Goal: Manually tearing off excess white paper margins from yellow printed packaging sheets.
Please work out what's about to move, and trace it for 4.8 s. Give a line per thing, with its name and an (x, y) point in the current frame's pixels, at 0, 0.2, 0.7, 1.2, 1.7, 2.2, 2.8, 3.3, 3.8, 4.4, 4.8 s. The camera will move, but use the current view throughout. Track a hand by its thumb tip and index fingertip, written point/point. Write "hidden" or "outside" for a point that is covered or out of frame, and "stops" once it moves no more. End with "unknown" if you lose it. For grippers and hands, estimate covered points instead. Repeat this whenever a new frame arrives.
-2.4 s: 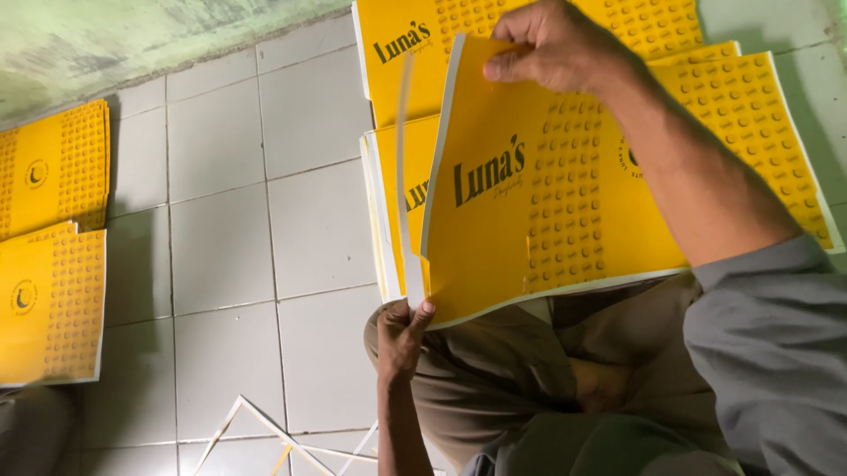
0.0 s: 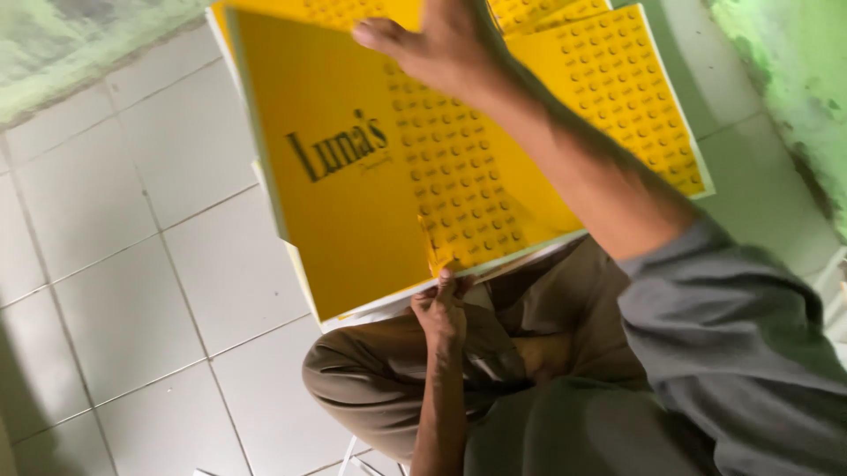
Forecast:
yellow Luna's packaging sheet: (490, 152) (483, 168) (496, 156) (490, 158) (493, 166) (488, 175) (491, 179) (493, 179) (484, 175) (480, 168) (471, 169)
white paper margin strip: (510, 259) (490, 259) (517, 244) (524, 236) (528, 243) (522, 253) (529, 265) (531, 269) (521, 265) (510, 273) (502, 273)
left hand: (447, 272)/(456, 275) (457, 271)/(446, 264) (435, 255)/(452, 272) (450, 259)/(454, 258) (465, 240)/(452, 236) (465, 250)/(458, 248) (485, 249)/(483, 256) (477, 248)/(478, 251) (474, 247)/(474, 241) (508, 240)/(509, 242) (536, 232)/(539, 230)

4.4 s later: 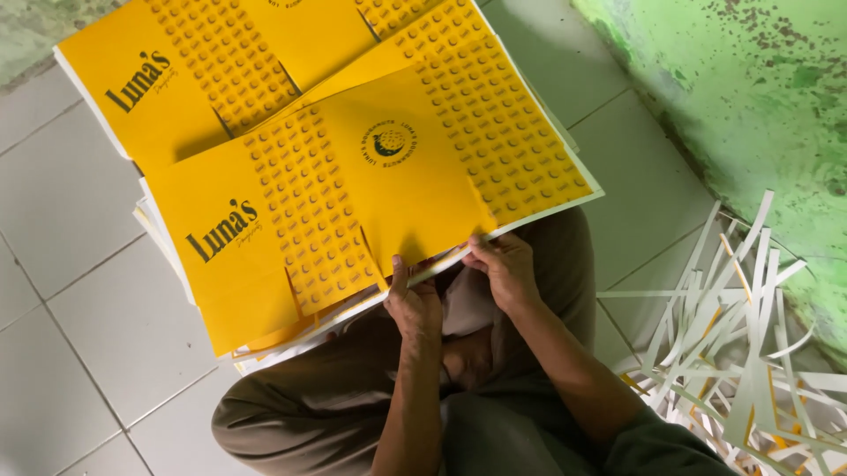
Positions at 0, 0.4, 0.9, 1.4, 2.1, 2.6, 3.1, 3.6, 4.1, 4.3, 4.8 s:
yellow Luna's packaging sheet: (360, 182) (349, 185) (359, 199) (364, 192) (363, 187) (364, 193) (361, 194) (360, 195) (367, 197) (366, 199) (366, 188)
white paper margin strip: (410, 282) (401, 284) (404, 285) (409, 285) (413, 285) (405, 286) (404, 282) (397, 282) (404, 295) (401, 297) (404, 289)
left hand: (398, 251)/(401, 252) (425, 238)/(430, 235) (453, 229)/(450, 227) (453, 232)/(462, 226) (444, 233)/(456, 222) (448, 232)/(447, 234) (440, 233)/(442, 237) (447, 228)/(449, 226) (480, 240)/(468, 236) (508, 221)/(490, 216) (514, 231)/(491, 226)
right hand: (469, 238)/(475, 242) (479, 232)/(482, 235) (465, 233)/(473, 220) (468, 221)/(483, 201) (465, 227)/(489, 199) (467, 229)/(489, 200) (473, 240)/(490, 217) (481, 252)/(499, 223) (567, 211)/(570, 221) (549, 217)/(554, 217) (607, 172)/(557, 184)

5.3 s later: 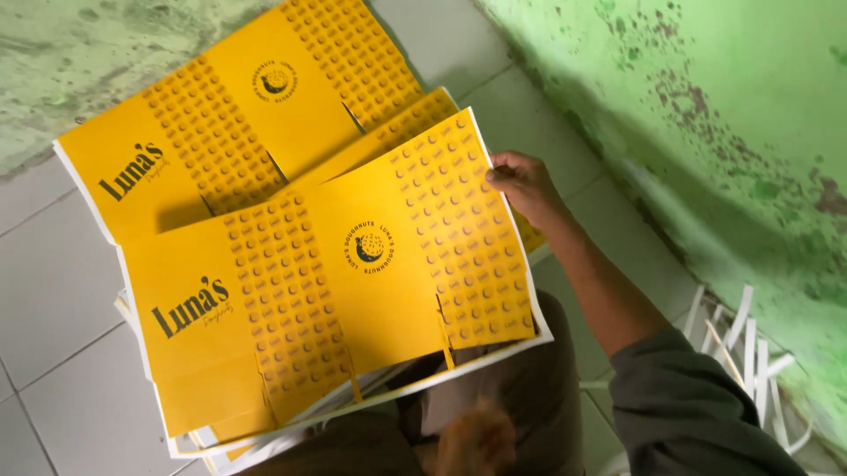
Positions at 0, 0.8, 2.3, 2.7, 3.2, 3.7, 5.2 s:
yellow Luna's packaging sheet: (333, 278) (319, 280) (312, 277) (314, 274) (318, 272) (317, 274) (332, 266)
white paper margin strip: (371, 401) (354, 370) (397, 347) (402, 348) (404, 354) (398, 360) (403, 350)
left hand: (481, 393)/(487, 398) (414, 141)/(402, 133) (386, 112)/(369, 110) (388, 112)/(371, 110) (382, 146)/(365, 133) (381, 139)/(368, 135) (351, 397)/(352, 392)
right hand: (488, 178)/(485, 174) (411, 123)/(414, 132) (475, 205)/(475, 201) (491, 200)/(494, 208) (507, 218)/(508, 221) (519, 230)/(519, 230) (399, 380)/(375, 365)

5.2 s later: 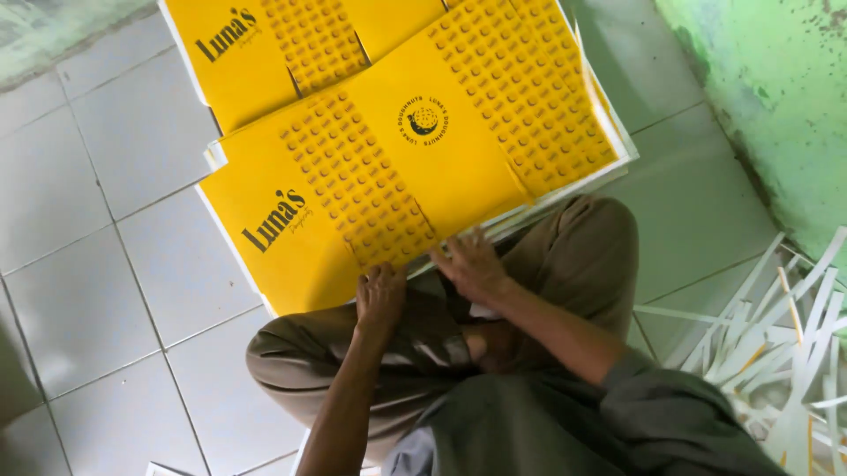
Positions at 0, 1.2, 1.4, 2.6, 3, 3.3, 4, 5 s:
yellow Luna's packaging sheet: (397, 161) (389, 158) (390, 169) (376, 153) (376, 153) (376, 153) (376, 153) (390, 158)
white paper margin strip: (457, 245) (411, 280) (406, 291) (377, 278) (484, 157) outside outside hidden
left hand: (400, 282)/(401, 278) (365, 321)/(365, 307) (350, 328)/(333, 321) (268, 335)/(251, 338) (379, 220)/(368, 213) (757, 301)/(776, 298) (461, 203)/(452, 180) (272, 285)/(243, 282)
right hand: (451, 268)/(432, 247) (437, 283)/(421, 295) (450, 279)/(431, 293) (421, 247)/(405, 257) (634, 179)/(642, 167) outside outside (562, 143)/(600, 137)

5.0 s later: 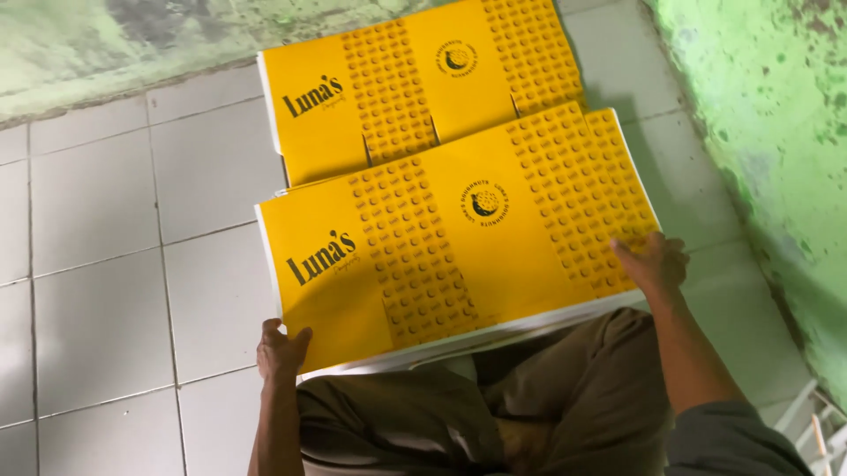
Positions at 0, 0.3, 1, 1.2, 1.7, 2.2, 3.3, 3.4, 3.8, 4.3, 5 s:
yellow Luna's packaging sheet: (447, 227) (449, 214) (439, 118) (436, 100) (425, 83) stops
yellow Luna's packaging sheet: (611, 172) (611, 172) (611, 172) (611, 172) (611, 172) (611, 172) (477, 225) (479, 226) (483, 225) stops
left hand: (307, 331)/(278, 322) (299, 313)/(276, 299) (283, 189)/(273, 187) (304, 196)/(281, 182) (302, 186)/(278, 175) (283, 180)/(268, 172) (317, 314)/(298, 318) (322, 315)/(290, 315) (317, 314)/(292, 313) (289, 310)/(296, 315) (333, 320)/(304, 316)
right hand: (614, 244)/(647, 244) (622, 237)/(639, 245) (622, 120)/(631, 111) (618, 107)/(621, 97) (599, 84)/(602, 77) (588, 99)/(603, 83) (640, 272)/(655, 280) (640, 275)/(664, 266) (644, 275)/(658, 284) (646, 276)/(660, 286) (640, 276)/(656, 272)

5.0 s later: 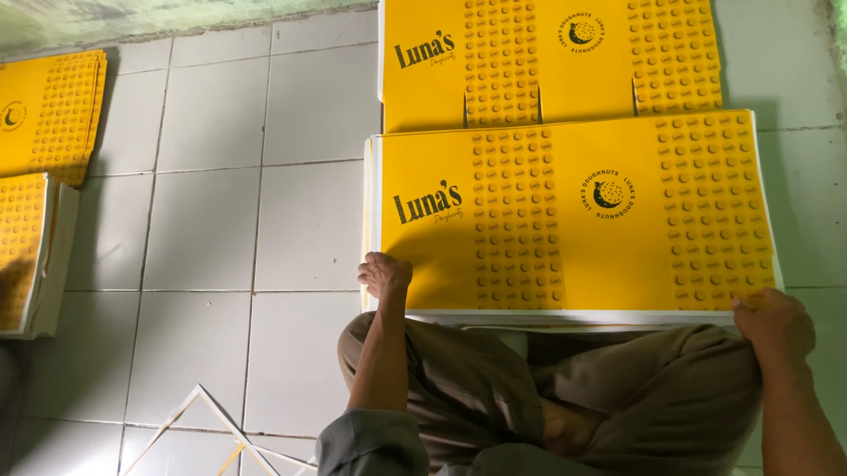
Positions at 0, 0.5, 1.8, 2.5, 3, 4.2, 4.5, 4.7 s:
left hand: (403, 271)/(377, 262) (406, 266)/(375, 269) (390, 266)/(375, 266) (391, 258)/(382, 259) (373, 257)/(376, 252) (358, 157)/(372, 161) (378, 172)/(391, 193) (386, 173)/(394, 198)
right hand: (735, 302)/(755, 302) (736, 302)/(770, 295) (556, 319)/(544, 296) (531, 285)/(537, 259) (451, 170)/(460, 138) (478, 110)/(477, 116) (450, 133)/(442, 126) (440, 141)/(436, 137)

